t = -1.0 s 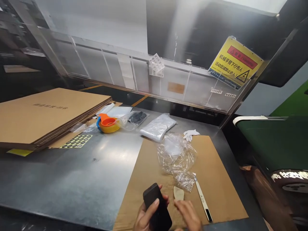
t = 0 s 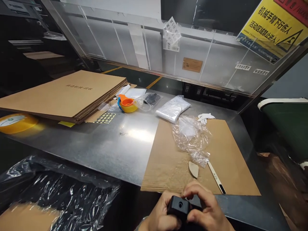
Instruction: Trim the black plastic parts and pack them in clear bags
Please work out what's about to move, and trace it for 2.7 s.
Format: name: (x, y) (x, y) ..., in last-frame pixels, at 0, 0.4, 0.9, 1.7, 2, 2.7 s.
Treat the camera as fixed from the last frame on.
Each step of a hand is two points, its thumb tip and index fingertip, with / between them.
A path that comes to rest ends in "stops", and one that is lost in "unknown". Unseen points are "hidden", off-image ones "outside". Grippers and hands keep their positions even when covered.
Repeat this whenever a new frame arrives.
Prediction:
black plastic casing: (180, 207) (180, 213) (180, 211) (181, 207) (178, 207) (174, 203)
left hand: (179, 227)/(183, 222) outside/(175, 224) outside/(182, 229) (177, 228)/(176, 219) (175, 221)/(186, 214) (172, 210)/(183, 200)
right hand: (193, 222)/(184, 200) outside/(183, 208) (191, 230)/(184, 209) (194, 223)/(188, 207) (206, 181)/(203, 178) (194, 177)/(194, 166)

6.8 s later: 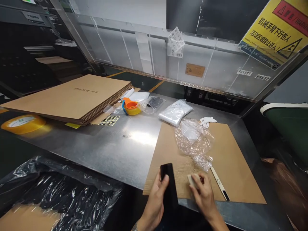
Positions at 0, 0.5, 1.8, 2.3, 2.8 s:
black plastic casing: (169, 187) (180, 199) (184, 211) (185, 214) (185, 214)
beige wedge-shaped sponge: (193, 180) (198, 172) stops
left hand: (168, 175)/(171, 172) (185, 201)/(185, 184) (179, 187)/(193, 215) (181, 194)/(192, 202) (181, 191)/(194, 204)
right hand: (194, 185)/(191, 175) (189, 190)/(185, 185) (198, 195)/(194, 190) (197, 202)/(195, 201) (205, 190)/(204, 195)

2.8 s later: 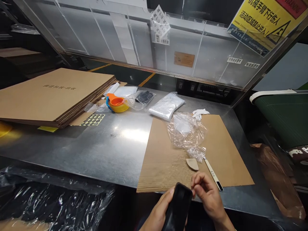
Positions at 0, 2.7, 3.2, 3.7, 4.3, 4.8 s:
black plastic casing: (179, 207) hidden hidden (147, 178) (132, 186) (130, 189)
cream-handled trimming knife: (213, 173) (169, 214) (168, 214) (166, 216) (160, 212) (160, 213)
right hand: (197, 182)/(197, 186) (164, 211)/(165, 228) (162, 211)/(165, 229) (161, 212)/(162, 228) (169, 212)/(163, 201) (170, 211)/(162, 202)

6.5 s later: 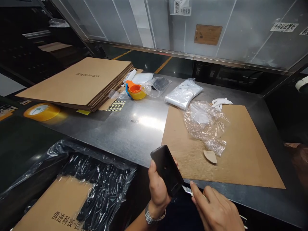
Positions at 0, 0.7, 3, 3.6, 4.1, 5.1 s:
black plastic casing: (167, 170) (169, 171) (175, 168) (188, 182) (186, 179) (201, 177)
cream-handled trimming knife: (192, 193) (192, 194) (196, 210) (215, 161) (237, 155) (226, 165)
left hand: (154, 158)/(172, 162) (157, 160)/(175, 163) (168, 150)/(181, 160) (183, 159)/(196, 177) (184, 158)/(197, 179) (203, 188)/(202, 167)
right hand: (196, 198)/(192, 184) (198, 200)/(192, 184) (193, 194)/(189, 211) (207, 161)/(208, 167) (236, 157)/(237, 154) (220, 169)/(217, 158)

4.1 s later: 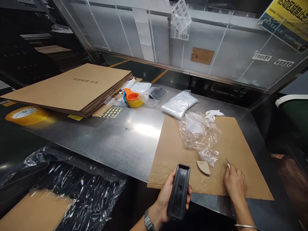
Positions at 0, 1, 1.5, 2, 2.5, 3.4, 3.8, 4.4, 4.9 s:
black plastic casing: (179, 191) (194, 189) (186, 180) (182, 199) (185, 203) (185, 202) (186, 204) stops
cream-handled trimming knife: (229, 166) (217, 176) (204, 203) (196, 194) (194, 198) (196, 191) (194, 195) (193, 195) (195, 189)
left hand: (178, 169)/(190, 191) (195, 200)/(195, 178) (175, 182)/(174, 160) (180, 185)/(178, 172) (183, 192)/(179, 176) (182, 193)/(177, 175) (184, 194)/(178, 178) (185, 195)/(180, 178) (184, 195)/(181, 179)
right hand: (228, 168)/(229, 165) (212, 180)/(210, 168) (202, 186)/(197, 181) (198, 201)/(191, 191) (196, 204)/(191, 191) (200, 195)/(194, 187) (196, 201)/(190, 189) (196, 202)/(191, 188) (198, 192)/(192, 186)

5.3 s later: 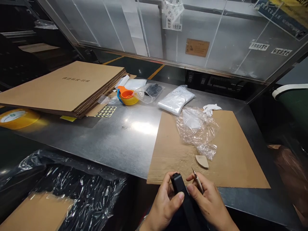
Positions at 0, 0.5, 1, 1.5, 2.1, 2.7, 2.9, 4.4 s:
black plastic casing: (184, 200) (184, 200) (183, 201) (184, 201) (184, 201) (185, 202) (185, 201) (179, 158)
cream-handled trimming knife: (199, 182) (196, 176) (198, 175) (194, 188) (193, 186) (199, 175) (207, 169) hidden
left hand: (184, 194)/(181, 177) (189, 202)/(184, 181) (187, 199)/(183, 181) (187, 198)/(181, 180) (187, 198)/(181, 181) (183, 190)/(182, 179) (181, 186)/(180, 177) unknown
right hand: (187, 184)/(186, 183) (185, 178)/(186, 186) (197, 175)/(190, 182) (195, 190)/(194, 199) (194, 188)/(194, 198) (200, 175)/(195, 184) (208, 172)/(206, 172) (196, 129)/(197, 126)

